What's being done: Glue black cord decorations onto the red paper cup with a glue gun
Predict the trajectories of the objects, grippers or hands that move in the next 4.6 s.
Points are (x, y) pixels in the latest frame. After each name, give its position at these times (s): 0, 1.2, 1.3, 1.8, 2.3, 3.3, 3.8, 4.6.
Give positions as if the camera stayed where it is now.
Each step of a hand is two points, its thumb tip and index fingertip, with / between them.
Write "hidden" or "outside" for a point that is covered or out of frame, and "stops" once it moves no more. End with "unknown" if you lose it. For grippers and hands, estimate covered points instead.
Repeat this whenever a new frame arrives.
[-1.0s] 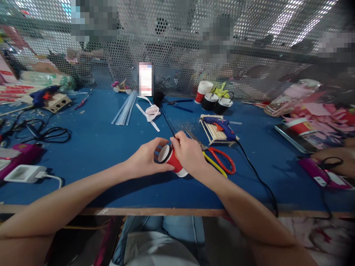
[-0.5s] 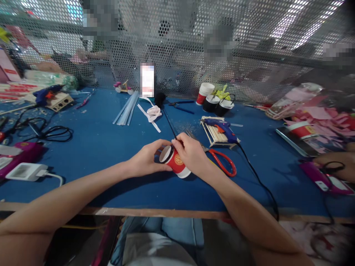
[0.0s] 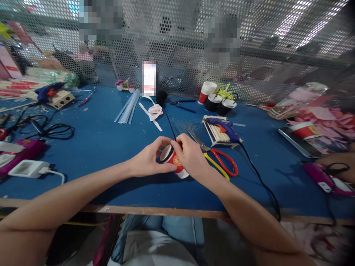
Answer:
left hand: (176, 167)/(175, 147) (172, 157)/(172, 147) (173, 158)/(172, 147) (172, 158)/(172, 147) (173, 157)/(172, 147) (173, 161)/(175, 140) stops
right hand: (174, 142)/(177, 147) (176, 151)/(174, 157) (177, 148)/(176, 153) (176, 151)/(175, 158) (180, 146)/(179, 152) (175, 139)/(173, 139) (173, 133)/(170, 134) (225, 131)/(228, 130)

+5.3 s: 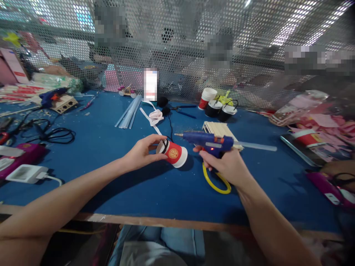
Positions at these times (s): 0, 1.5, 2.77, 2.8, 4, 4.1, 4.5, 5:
blue glue gun: (210, 142) (198, 162) (199, 161) (199, 161) (199, 163) (199, 164) (198, 164) (202, 159)
right hand: (202, 152)/(198, 149) (194, 165)/(196, 168) (195, 165)/(196, 165) (195, 165)/(196, 165) (196, 168)/(196, 168) (196, 168)/(195, 169) (196, 168)/(197, 170) (196, 165)/(197, 163)

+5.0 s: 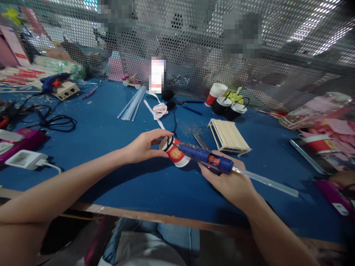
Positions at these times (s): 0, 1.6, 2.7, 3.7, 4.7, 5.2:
red paper cup: (175, 152) (177, 152) (180, 157) (182, 163) (180, 162) (179, 166)
black cord: (175, 123) (175, 123) (190, 124) (180, 131) (177, 129) (178, 129)
blue glue gun: (209, 158) (241, 122) (238, 135) stops
left hand: (168, 156)/(174, 136) (168, 156)/(174, 136) (171, 164)/(180, 136) (172, 168)/(181, 141) (175, 171)/(181, 145) (176, 166)/(177, 148)
right hand: (201, 163)/(201, 162) (238, 126)/(241, 134) (188, 125)/(183, 129) (182, 127)/(184, 136) (179, 133)/(183, 140) (178, 136)/(182, 141)

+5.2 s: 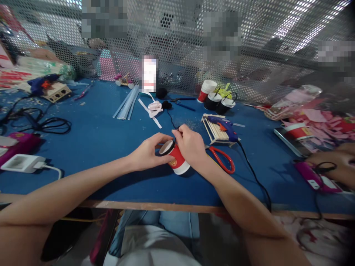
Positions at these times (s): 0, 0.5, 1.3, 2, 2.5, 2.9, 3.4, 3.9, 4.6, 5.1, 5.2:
red paper cup: (176, 158) (176, 159) (178, 159) (179, 161) (180, 160) (178, 158) (176, 157) (176, 157) (177, 141) stops
left hand: (174, 158)/(174, 142) (173, 163)/(175, 145) (170, 163)/(180, 143) (170, 166)/(178, 147) (169, 163)/(177, 142) (171, 163)/(178, 143) (171, 174)/(178, 141) (172, 174)/(177, 141) (171, 168)/(171, 137) (173, 170)/(172, 145) (174, 171)/(172, 145)
right hand: (174, 131)/(177, 135) (174, 133)/(178, 138) (174, 134)/(180, 141) (165, 128)/(170, 134) (223, 118)/(223, 122) (179, 150)/(173, 144) (180, 148)/(173, 143) (179, 153)/(176, 149) (176, 149)/(185, 127) (168, 165)/(167, 168) (169, 163)/(169, 170)

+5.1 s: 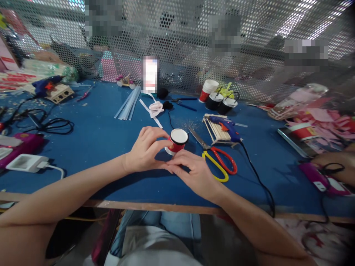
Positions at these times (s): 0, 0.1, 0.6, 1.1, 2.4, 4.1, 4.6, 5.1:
red paper cup: (177, 142) (177, 142) (177, 142) (177, 142) (188, 160) (178, 147) (176, 143) (175, 143)
black cord: (170, 123) (170, 123) (170, 123) (172, 119) (185, 123) (174, 122) stops
blue glue gun: (226, 126) (226, 126) (226, 126) (226, 126) (226, 126) hidden (210, 138) (201, 146)
left hand: (174, 170)/(173, 145) (175, 171)/(173, 145) (166, 141)/(164, 133) (175, 152)/(178, 126) (188, 165)/(197, 145) (174, 150)/(173, 133) (173, 146)/(171, 131) (173, 146)/(170, 130)
right hand: (169, 165)/(167, 168) (170, 163)/(170, 170) (170, 173)/(186, 179) (190, 145)/(185, 140) (192, 134)/(190, 137) unknown

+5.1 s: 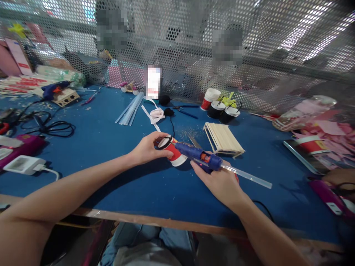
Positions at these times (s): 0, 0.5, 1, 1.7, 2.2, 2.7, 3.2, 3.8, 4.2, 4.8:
blue glue gun: (200, 157) (198, 158) (198, 160) (204, 154) (206, 154) (196, 164) (205, 153) (205, 156) (197, 163) (205, 150)
right hand: (196, 163)/(192, 162) (193, 164)/(194, 165) (194, 164)/(193, 165) (200, 161)/(194, 162) (203, 162)/(194, 161) (194, 168)/(193, 168) (202, 159)/(196, 159) (201, 164)/(193, 163) (195, 167)/(191, 167) (202, 159)/(195, 157)

